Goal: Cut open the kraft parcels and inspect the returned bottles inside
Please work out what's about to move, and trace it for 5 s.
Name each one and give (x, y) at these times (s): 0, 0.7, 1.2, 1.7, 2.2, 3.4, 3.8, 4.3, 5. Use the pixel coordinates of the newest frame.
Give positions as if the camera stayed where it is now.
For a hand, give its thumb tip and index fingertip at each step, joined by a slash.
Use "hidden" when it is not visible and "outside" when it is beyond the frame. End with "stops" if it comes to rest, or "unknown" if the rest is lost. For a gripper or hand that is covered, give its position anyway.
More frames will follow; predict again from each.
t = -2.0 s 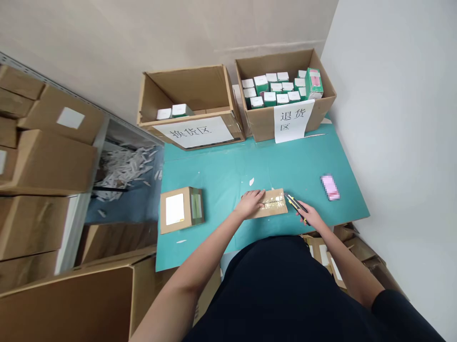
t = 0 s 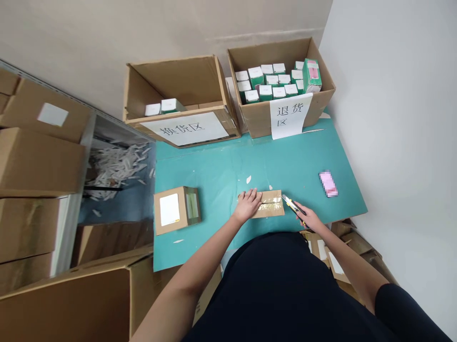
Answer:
taped kraft parcel: (264, 204) (262, 205) (262, 206) (262, 205) (262, 206) (263, 192) (266, 203) stops
black and yellow utility knife: (294, 209) (297, 216) (298, 222) (308, 192) (305, 191) (305, 193) (305, 192) (297, 182) (260, 203)
left hand: (259, 202)/(262, 194) (259, 202)/(262, 194) (259, 202)/(263, 194) (256, 201)/(255, 190) (236, 192)/(245, 198) (242, 192)/(243, 191) (247, 209)/(246, 203) stops
right hand: (296, 212)/(294, 202) (298, 220)/(294, 209) (299, 229)/(296, 217) (305, 198)/(309, 191) (295, 193)/(295, 189) (283, 186)/(281, 185) (306, 200)/(310, 193) (297, 192)/(299, 184) (275, 203)/(260, 203)

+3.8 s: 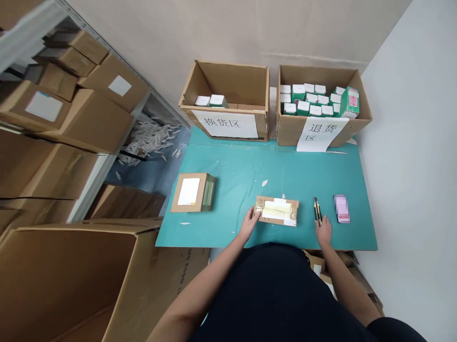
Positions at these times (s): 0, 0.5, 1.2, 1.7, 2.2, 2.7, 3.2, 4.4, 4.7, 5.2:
black and yellow utility knife: (318, 211) (313, 199) (275, 210) (275, 210) (290, 210) (313, 216) (313, 218) (310, 221) (309, 220) (307, 224)
left hand: (259, 211)/(258, 205) (261, 213)/(259, 205) (262, 213)/(260, 208) (262, 212)/(260, 205) (261, 212)/(260, 206) (260, 213)/(259, 207) (270, 213)/(269, 197) (271, 206)/(273, 198) stops
right hand: (316, 219)/(322, 213) (311, 209)/(314, 201) (288, 213)/(273, 210) (291, 213)/(272, 209) (307, 213)/(289, 211) (335, 223)/(311, 217) (318, 228)/(315, 216) (311, 227)/(310, 217) (310, 226)/(310, 217) (306, 230)/(307, 219)

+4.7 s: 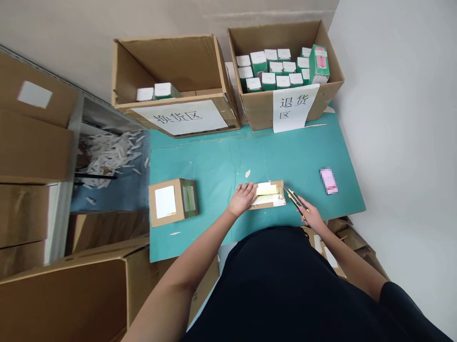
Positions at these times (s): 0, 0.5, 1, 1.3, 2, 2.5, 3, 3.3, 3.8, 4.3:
black and yellow utility knife: (296, 200) (295, 205) (292, 209) (295, 206) (299, 219) (291, 191) (291, 198) (291, 202) (287, 170) (299, 186)
left hand: (256, 195)/(258, 188) (256, 195)/(257, 188) (255, 194)/(257, 187) (255, 194)/(258, 186) (256, 196)/(259, 187) (255, 196)/(255, 187) (258, 196)/(255, 186) (260, 181)/(261, 171) (255, 201)/(247, 186) (262, 195)/(265, 185)
right hand: (298, 206)/(298, 196) (296, 210)/(296, 199) (295, 217)/(292, 205) (298, 213)/(296, 203) (302, 226)/(301, 214) (291, 192)/(290, 192) unknown

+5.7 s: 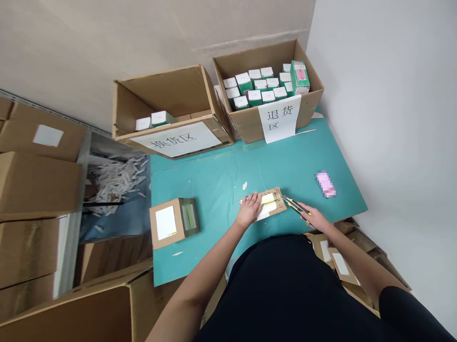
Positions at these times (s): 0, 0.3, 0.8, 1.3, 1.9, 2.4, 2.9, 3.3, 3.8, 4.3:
black and yellow utility knife: (297, 207) (300, 214) (297, 205) (297, 210) (298, 217) (299, 230) (303, 204) (306, 190) (292, 206) (292, 206)
left hand: (260, 204)/(261, 196) (260, 205)/(262, 196) (260, 204)/(262, 197) (259, 205)/(262, 196) (260, 206)/(263, 197) (260, 205)/(263, 197) (259, 207)/(262, 198) (262, 223)/(262, 212) (262, 221)/(266, 212) (266, 217)/(265, 207)
right hand: (299, 213)/(297, 203) (302, 217)/(299, 207) (298, 208)/(296, 199) (300, 215)/(296, 205) (302, 222)/(300, 212) (305, 232)/(302, 221) unknown

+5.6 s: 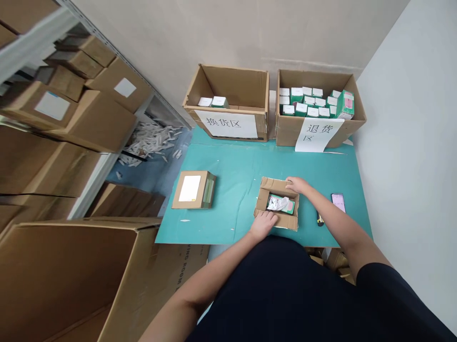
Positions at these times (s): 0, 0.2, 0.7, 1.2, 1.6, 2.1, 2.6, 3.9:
taped kraft parcel: (278, 203) (278, 203) (278, 207) (275, 204) (276, 205) (276, 201) (275, 193) (277, 192)
green and white product box: (281, 204) (281, 204) (281, 204) (276, 203) (273, 201) (276, 198) (283, 190) (275, 207)
left hand: (273, 221)/(275, 221) (278, 225)/(280, 217) (269, 207)/(271, 207) (263, 199)/(265, 198) (256, 200)/(259, 191) (251, 197)/(253, 186) (251, 188)/(252, 180) (273, 225)/(266, 200)
right hand: (285, 188)/(285, 184) (286, 184)/(285, 179) (301, 200)/(303, 194) (288, 207)/(285, 204) (286, 203)/(285, 197) (282, 204)/(281, 184) (289, 193)/(295, 178) (284, 228)/(282, 209)

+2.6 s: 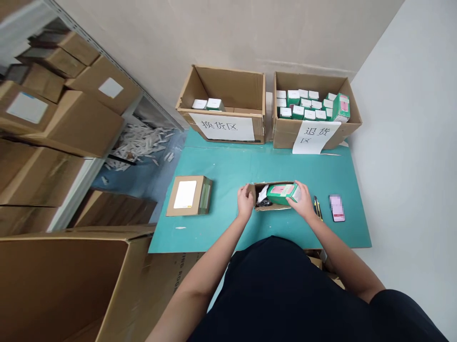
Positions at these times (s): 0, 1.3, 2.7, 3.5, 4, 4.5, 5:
green and white product box: (283, 194) (276, 211) (241, 218) (237, 212) stops
left hand: (250, 192)/(250, 184) (275, 231)/(266, 205) (244, 227)/(241, 208) (241, 222)/(239, 203) (242, 222)/(237, 201) (243, 212)/(234, 197) (235, 212)/(229, 200)
right hand: (289, 197)/(295, 182) (286, 233)/(282, 213) (245, 226)/(235, 215) (241, 219)/(230, 209) (236, 204)/(225, 200) (238, 209)/(232, 205) (236, 208)/(230, 197)

